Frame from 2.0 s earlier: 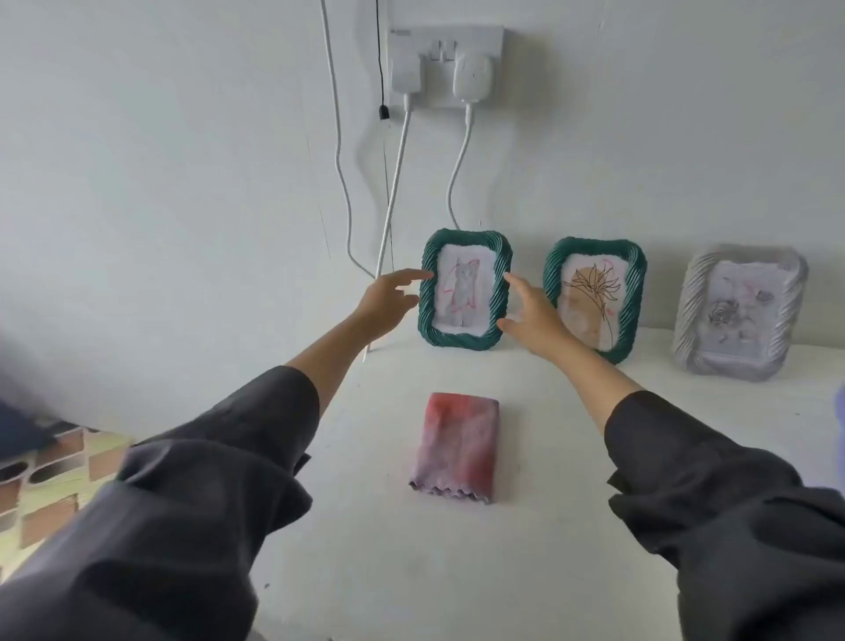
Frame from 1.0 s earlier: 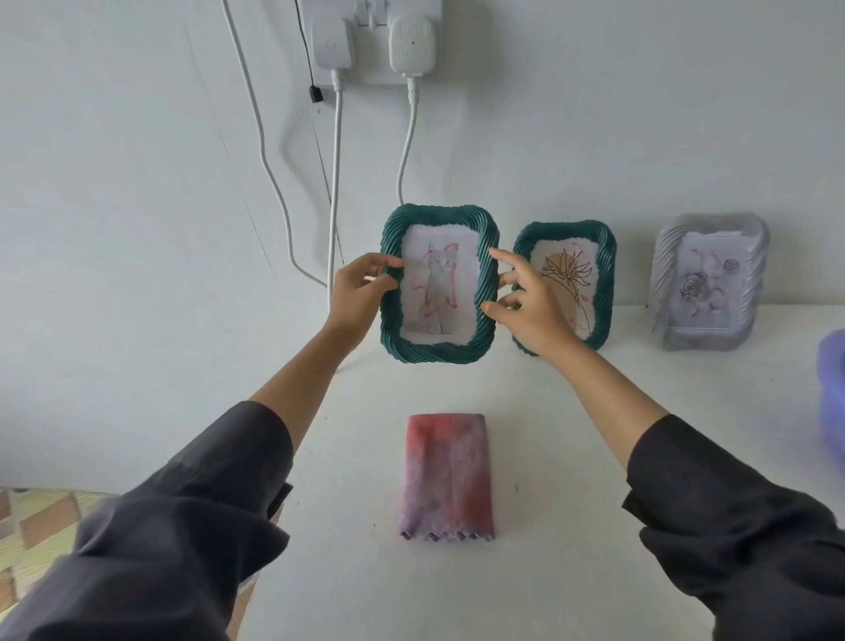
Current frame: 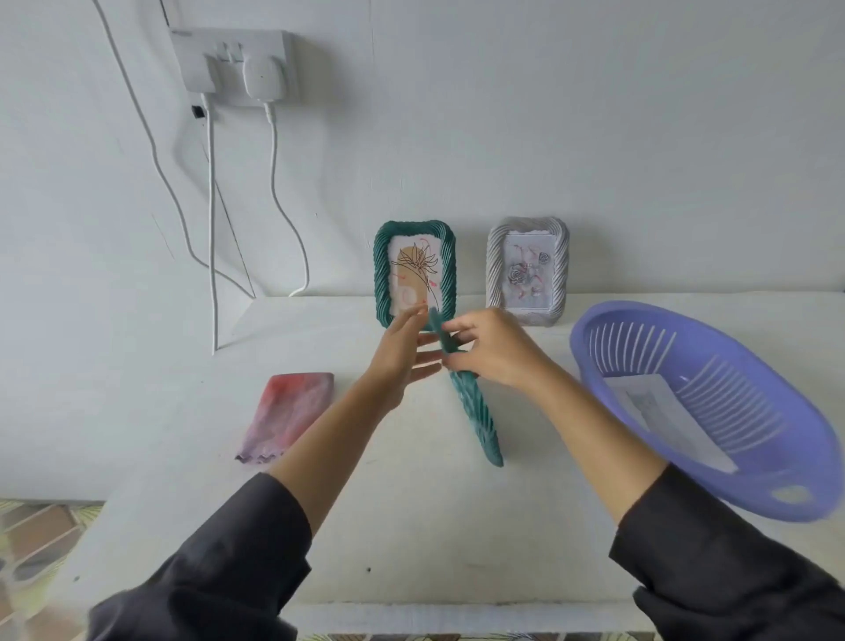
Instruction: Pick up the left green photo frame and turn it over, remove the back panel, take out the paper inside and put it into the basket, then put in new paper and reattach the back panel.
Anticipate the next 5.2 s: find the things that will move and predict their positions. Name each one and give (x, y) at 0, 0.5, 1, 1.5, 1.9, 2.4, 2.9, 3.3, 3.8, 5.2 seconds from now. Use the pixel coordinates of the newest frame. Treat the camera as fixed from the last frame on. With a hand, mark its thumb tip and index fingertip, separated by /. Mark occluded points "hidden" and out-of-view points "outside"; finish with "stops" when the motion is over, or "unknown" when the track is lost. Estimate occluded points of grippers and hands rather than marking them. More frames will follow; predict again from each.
green photo frame: (466, 387) (454, 406) (456, 421) stops
left hand: (426, 313)/(437, 310) (405, 373)/(404, 341) (401, 394)/(411, 395) (411, 370)/(415, 369) (416, 368)/(414, 370) (419, 364)/(412, 365) (423, 427)/(421, 422) (422, 484)/(425, 455) (423, 486)/(429, 470) (425, 393)/(430, 374)
right hand: (441, 360)/(433, 331) (460, 381)/(449, 366) (458, 436)/(451, 414) (481, 370)/(475, 365) (479, 370)/(477, 374) (479, 365)/(477, 371) (497, 442)/(491, 436) (494, 489)/(495, 465) (493, 486)/(494, 473) (494, 408)/(490, 390)

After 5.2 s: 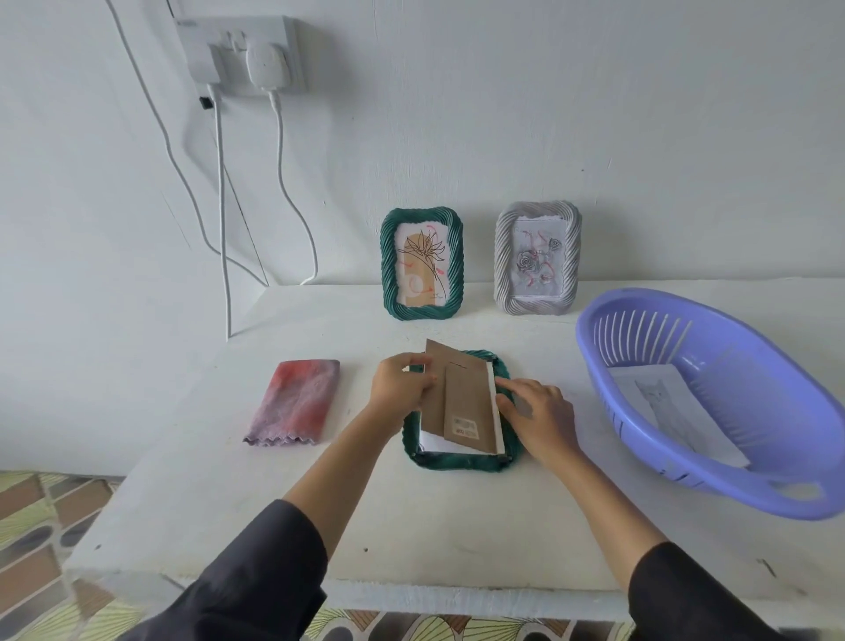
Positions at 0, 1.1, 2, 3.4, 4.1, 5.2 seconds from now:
brown cardboard back panel: (459, 398) (387, 406) (367, 401) stops
white paper with cat drawing: (438, 441) (438, 441) (443, 404) (591, 420) stops
white paper with cat drawing: (673, 414) (673, 414) (673, 414) (673, 414) (708, 390) (456, 409)
left hand: (428, 381)/(433, 362) (383, 375)/(381, 398) (424, 396)/(431, 404) (579, 325)/(571, 329) (616, 331)/(601, 321) (429, 393)/(421, 377)
right hand: (497, 396)/(494, 378) (487, 408)/(486, 387) (497, 400)/(499, 367) (686, 403)/(721, 397) (743, 379)/(738, 388) (496, 400)/(500, 386)

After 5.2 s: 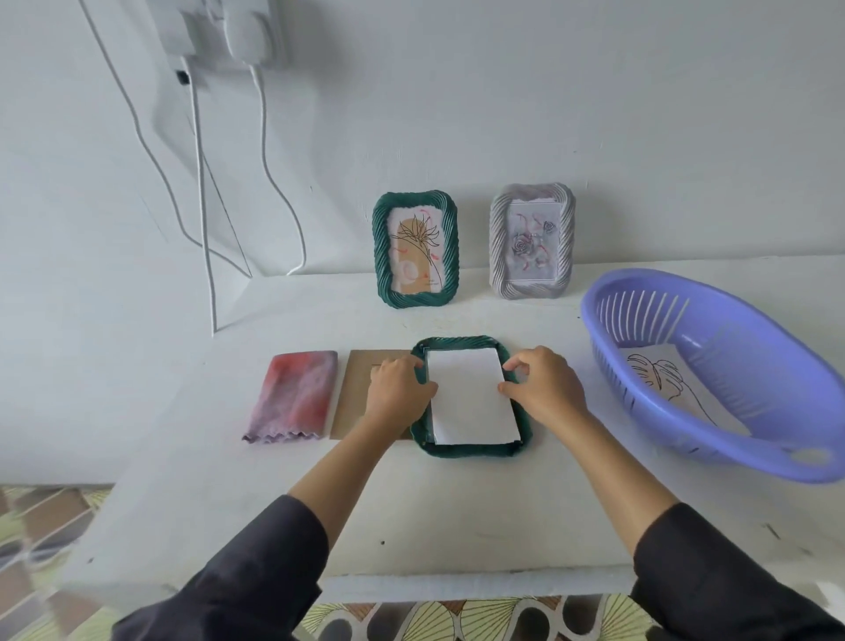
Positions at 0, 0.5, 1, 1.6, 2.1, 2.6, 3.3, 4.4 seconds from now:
brown cardboard back panel: (366, 389) (366, 389) (366, 389) (366, 389) (377, 397) (425, 345) (469, 381) (469, 392)
white paper with cat drawing: (471, 395) (477, 393) (483, 390) (491, 398) (491, 398) (491, 398) (491, 398) hidden
left hand: (433, 381)/(422, 365) (434, 388)/(424, 368) (436, 384)/(424, 365) (380, 367)/(364, 349) (380, 378)/(357, 338) (418, 323)/(397, 300) (459, 375)/(452, 367) (460, 383)/(428, 387)
right hand: (501, 385)/(504, 370) (491, 393)/(491, 375) (489, 389)/(488, 370) (490, 390)/(489, 373) (490, 390)/(488, 373) (492, 349)/(486, 333) (492, 375)/(492, 362) (501, 380)/(498, 367)

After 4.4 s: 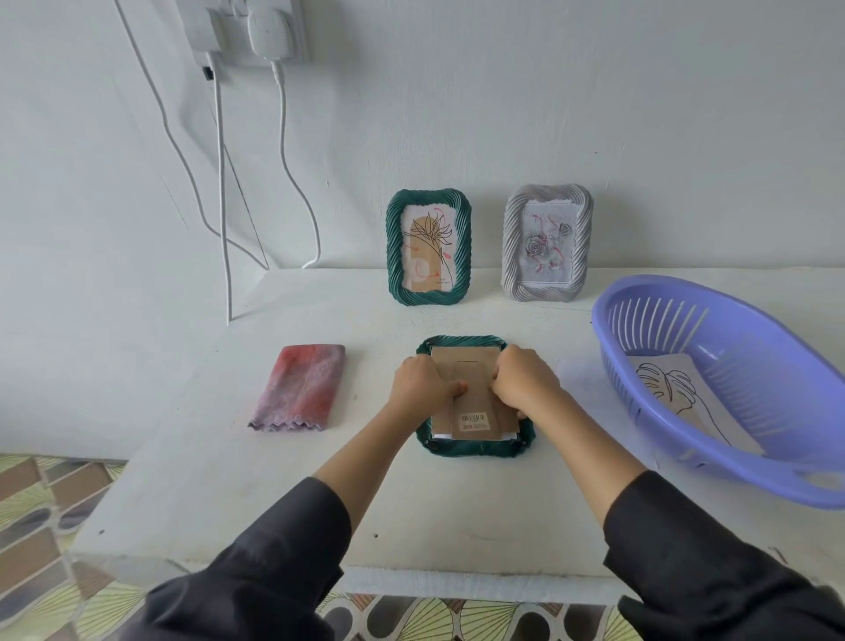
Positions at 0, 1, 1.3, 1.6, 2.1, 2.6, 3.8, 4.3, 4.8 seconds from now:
left hand: (464, 382)/(433, 385) (432, 402)/(430, 396) (431, 405)/(430, 401) (431, 407)/(432, 401) (440, 446)/(441, 431) (440, 438)/(433, 433) (428, 342)/(426, 335) (434, 342)/(436, 338) (437, 345)/(439, 345)
right hand: (506, 382)/(504, 369) (504, 402)/(523, 420) (504, 407)/(510, 413) (504, 413)/(510, 420) (511, 446)/(506, 440) (516, 440)/(522, 447) (513, 337)/(507, 335) (502, 344)/(500, 342) (511, 349)/(497, 352)

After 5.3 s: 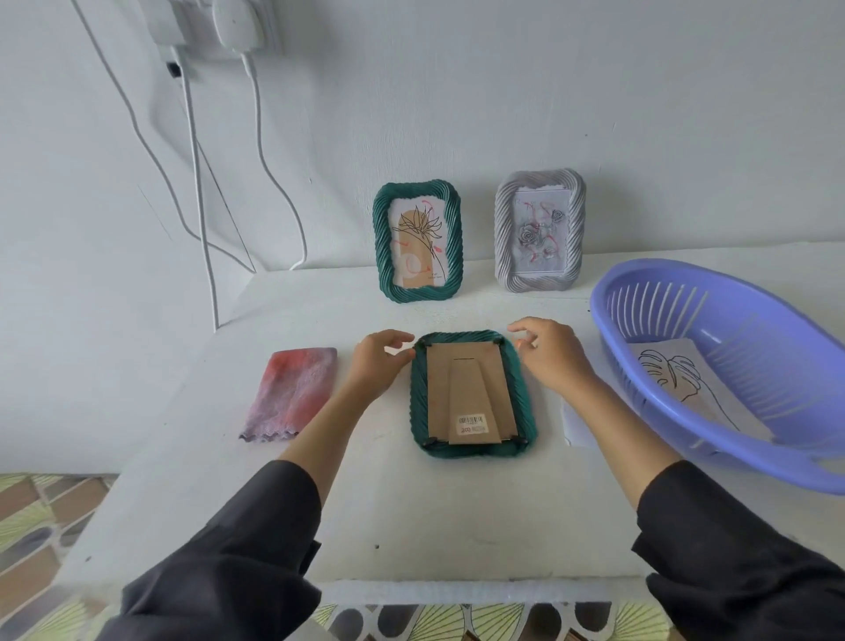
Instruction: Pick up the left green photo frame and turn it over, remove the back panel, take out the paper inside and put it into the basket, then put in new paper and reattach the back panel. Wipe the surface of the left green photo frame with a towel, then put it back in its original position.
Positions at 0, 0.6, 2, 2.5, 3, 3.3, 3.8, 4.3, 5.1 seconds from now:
green photo frame: (471, 394) (493, 377) (441, 399) stops
brown cardboard back panel: (470, 391) (489, 375) hidden hidden hidden hidden hidden hidden hidden
white paper with cat drawing: hidden hidden (439, 404) (414, 423) (414, 423) (414, 423) (429, 410) (431, 403) (429, 395)
pink and red folded towel: (291, 393) (291, 393) (291, 393) (295, 389) (309, 393) (415, 356) (448, 359) (462, 365) (467, 413)
left hand: (413, 349)/(412, 337) (433, 349)/(430, 336) (393, 382)/(390, 355) (327, 372)/(261, 359) (337, 376)/(313, 370) (427, 302)/(409, 318) (396, 370)/(400, 346) stops
right hand: (526, 339)/(510, 327) (536, 341)/(531, 323) (483, 379)/(487, 349) (484, 379)/(486, 349) (465, 362)/(490, 330) (402, 332)/(401, 341) (451, 368)/(415, 357) (488, 362)/(438, 357) (476, 409)/(428, 421)

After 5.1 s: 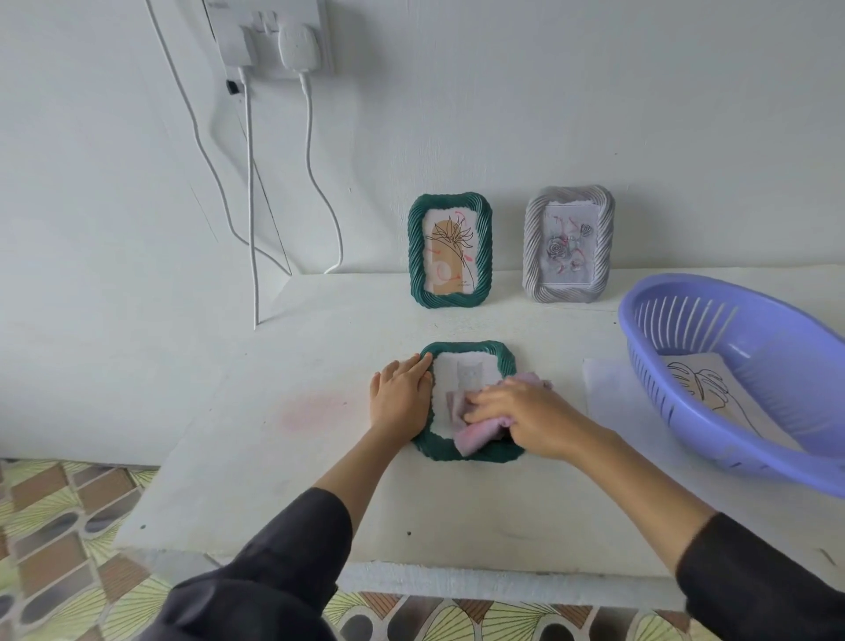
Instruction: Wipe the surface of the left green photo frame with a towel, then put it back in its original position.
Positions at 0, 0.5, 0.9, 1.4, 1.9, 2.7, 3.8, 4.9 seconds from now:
green photo frame: (469, 400) (470, 400) (470, 400) (470, 400) (470, 401) (352, 268) (340, 252) (339, 252)
white paper with cat drawing: (462, 393) (476, 398) (476, 398) (476, 398) (473, 391) (297, 239) (298, 223) (301, 228)
pink and red folded towel: (496, 414) (507, 335) (424, 369) (349, 390) (339, 393) stops
left hand: (423, 371)/(429, 349) (513, 303)/(476, 279) (439, 347)/(416, 320) (379, 370)/(350, 349) (430, 389)/(416, 386) (319, 288)/(316, 263) (310, 281)/(312, 265) (300, 267)/(289, 250)
right hand: (504, 410)/(457, 420) (506, 317)/(489, 320) (496, 334)/(474, 353) (508, 379)/(512, 354) (506, 387)/(519, 403) (384, 281)/(379, 260) (369, 287)/(370, 272) (365, 289)/(383, 282)

